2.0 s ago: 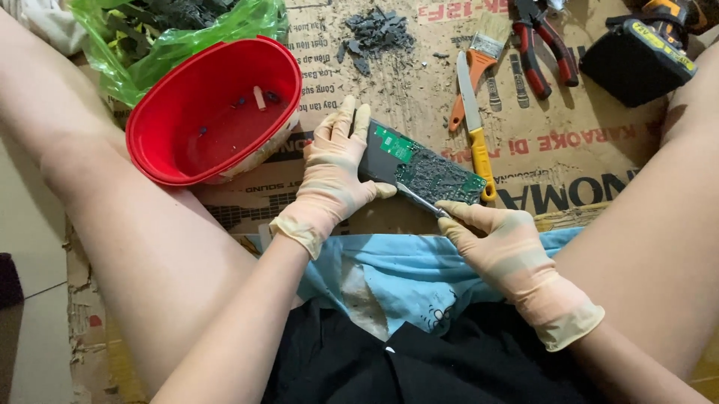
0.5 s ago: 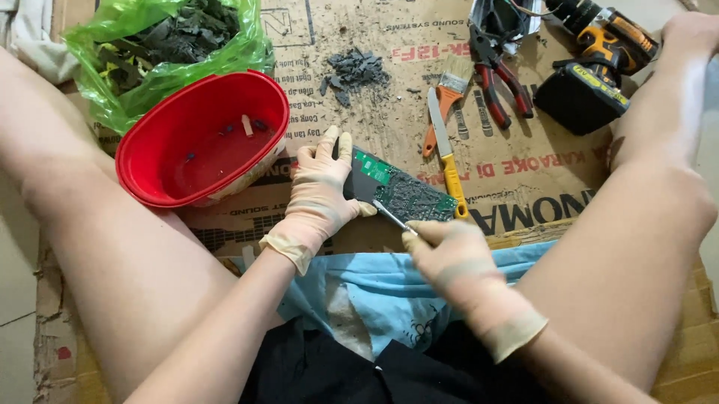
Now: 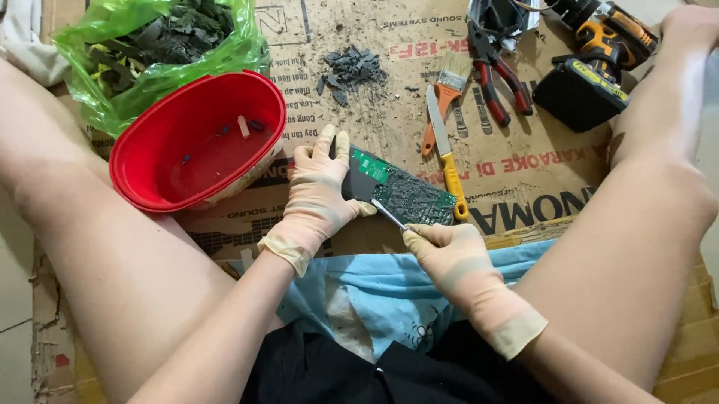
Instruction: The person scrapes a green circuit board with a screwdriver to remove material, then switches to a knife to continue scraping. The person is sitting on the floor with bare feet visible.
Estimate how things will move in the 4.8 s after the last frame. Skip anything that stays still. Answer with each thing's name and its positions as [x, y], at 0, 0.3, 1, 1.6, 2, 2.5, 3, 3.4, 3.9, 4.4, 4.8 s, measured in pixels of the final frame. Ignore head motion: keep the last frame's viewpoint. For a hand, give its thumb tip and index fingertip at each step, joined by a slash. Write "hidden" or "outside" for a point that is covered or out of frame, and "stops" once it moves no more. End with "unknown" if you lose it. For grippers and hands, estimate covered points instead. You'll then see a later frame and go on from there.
flathead screwdriver with wooden handle: [401, 226] [361, 191] [419, 212] [412, 214] [411, 208] [411, 213] [432, 215] [418, 215] [420, 216] [416, 215] [382, 193]
green circuit board with gray coating: [395, 187] [379, 178] [388, 196] [386, 192] [386, 191] [389, 193] [398, 197] [383, 192] [384, 194] [383, 193] [370, 189]
left hand: [370, 212]/[342, 133] [361, 212]/[336, 143] [369, 216]/[326, 139] [366, 219]/[324, 140] [364, 215]/[326, 139] [376, 200]/[366, 193] [354, 144]/[341, 104] [353, 179]/[301, 142] [352, 179]/[316, 147] stops
right hand: [408, 239]/[409, 228] [357, 199]/[356, 187] [424, 223]/[427, 209] [417, 228]/[418, 209] [426, 218]/[418, 210] [419, 232]/[416, 208] [435, 229]/[441, 212] [423, 224]/[421, 207] [438, 233]/[424, 214] [426, 230]/[425, 212] [389, 212]/[385, 190]

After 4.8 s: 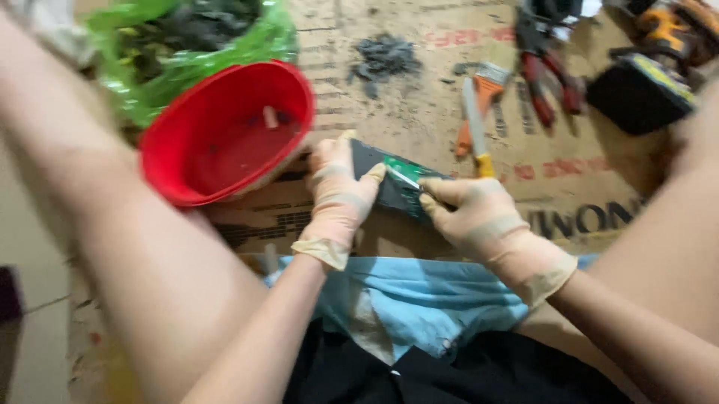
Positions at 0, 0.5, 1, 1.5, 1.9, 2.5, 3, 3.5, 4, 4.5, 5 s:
flathead screwdriver with wooden handle: [418, 189] [454, 214] [455, 219] [451, 222] [449, 223] [442, 224] [419, 190] [463, 226] [455, 212] [445, 193] [448, 214]
green circuit board with gray coating: [404, 183] [423, 188] [423, 189] [424, 190] [423, 190] [423, 190] [408, 183] [423, 186] stops
left hand: [385, 167]/[353, 132] [385, 169]/[358, 131] [383, 169]/[358, 132] [384, 169]/[358, 132] [384, 169]/[358, 132] [385, 171]/[359, 134] [381, 166]/[359, 134] [385, 190]/[355, 127] [379, 199]/[354, 126] [378, 200]/[355, 127] [385, 196]/[356, 122]
right hand: [424, 209]/[421, 185] [462, 232]/[464, 214] [465, 236]/[466, 222] [462, 239]/[458, 237] [454, 239]/[455, 235] [448, 244]/[450, 232] [429, 204]/[426, 188] [482, 244]/[469, 228] [474, 227]/[465, 213] [467, 199]/[454, 196] [458, 227]/[454, 219]

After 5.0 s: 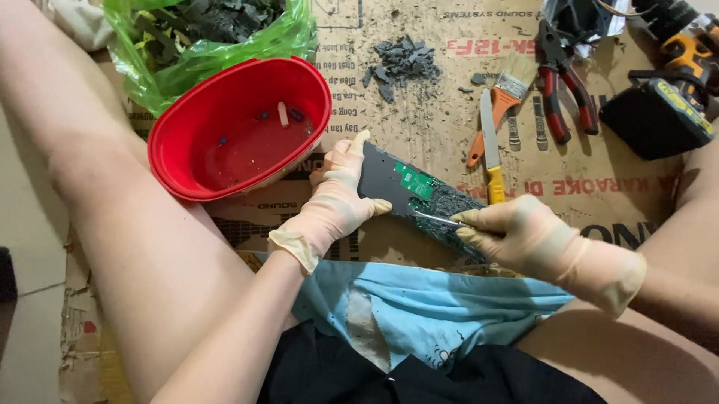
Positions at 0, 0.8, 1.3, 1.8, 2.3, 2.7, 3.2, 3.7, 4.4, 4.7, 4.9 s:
flathead screwdriver with wooden handle: [454, 223] [443, 239] [434, 234] [412, 186] [474, 249] [468, 253] [511, 198] [457, 230] stops
green circuit board with gray coating: [425, 196] [429, 196] [428, 198] [404, 189] [435, 201] [433, 200] stops
right hand: [464, 237]/[460, 228] [437, 256]/[443, 238] [434, 251]/[438, 236] [417, 203]/[422, 198] [494, 267]/[488, 257] [485, 273]/[480, 258] [518, 220]/[522, 197] [466, 244]/[466, 228] [464, 242]/[463, 230] stops

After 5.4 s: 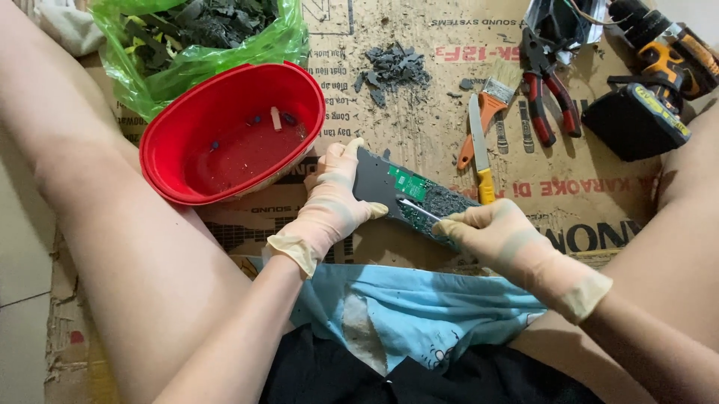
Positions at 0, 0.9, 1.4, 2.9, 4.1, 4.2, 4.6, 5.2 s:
flathead screwdriver with wooden handle: [436, 219] [420, 211] [425, 208] [419, 209] [435, 222] [433, 220] [436, 225] [423, 218]
left hand: [387, 213]/[362, 138] [387, 209]/[360, 137] [389, 212]/[363, 138] [384, 207]/[391, 146] [384, 202]/[387, 175] [383, 202]/[387, 175] [384, 202]/[386, 174] [382, 201]/[374, 191]
right hand: [444, 231]/[441, 246] [431, 218]/[432, 238] [438, 225]/[432, 217] [440, 223]/[440, 213] [442, 234]/[438, 233] [440, 232]/[437, 232] [444, 230]/[440, 246] [430, 232]/[428, 222]

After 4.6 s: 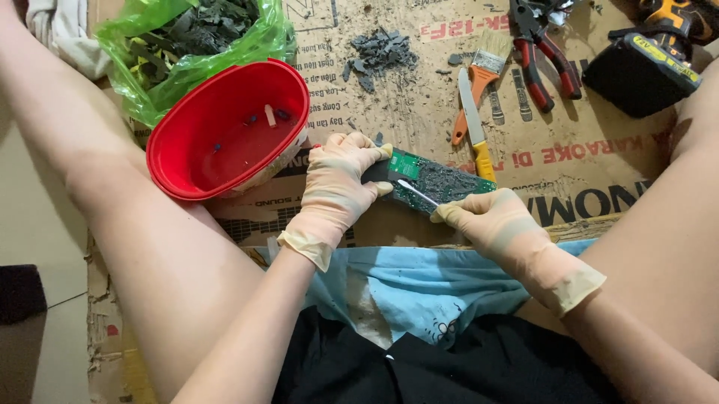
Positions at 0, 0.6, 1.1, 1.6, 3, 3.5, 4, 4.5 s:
flathead screwdriver with wooden handle: [435, 204] [421, 198] [475, 190] [458, 206] [551, 126] stops
knife with yellow handle: [476, 137] [476, 137] [476, 137] [476, 137] [478, 138] [469, 166] [466, 184] [450, 164]
left hand: [385, 187]/[385, 159] [385, 187]/[376, 178] [383, 156]/[374, 149] [403, 194]/[349, 119] [397, 198]/[340, 125] [394, 196]/[341, 122] stops
right hand: [444, 209]/[442, 226] [430, 212]/[430, 203] [486, 205]/[485, 196] [459, 223]/[462, 202] [473, 155]/[502, 151] [489, 199]/[471, 168] [490, 189]/[468, 170] [473, 174]/[461, 160]

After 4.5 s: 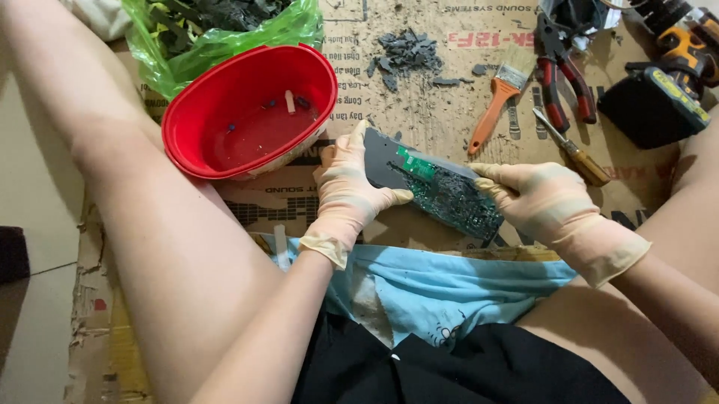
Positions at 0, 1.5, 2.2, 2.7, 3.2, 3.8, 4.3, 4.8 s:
knife with yellow handle: [472, 174] [463, 186] [458, 171] [457, 183] [459, 178] [454, 185] [453, 176] [450, 192]
right hand: [492, 186]/[480, 171] [483, 195]/[488, 204] [472, 176]/[474, 177] [474, 202]/[473, 187] [466, 194]/[475, 184] [462, 203]/[466, 199] [474, 184]/[466, 195] [460, 208]/[460, 208]

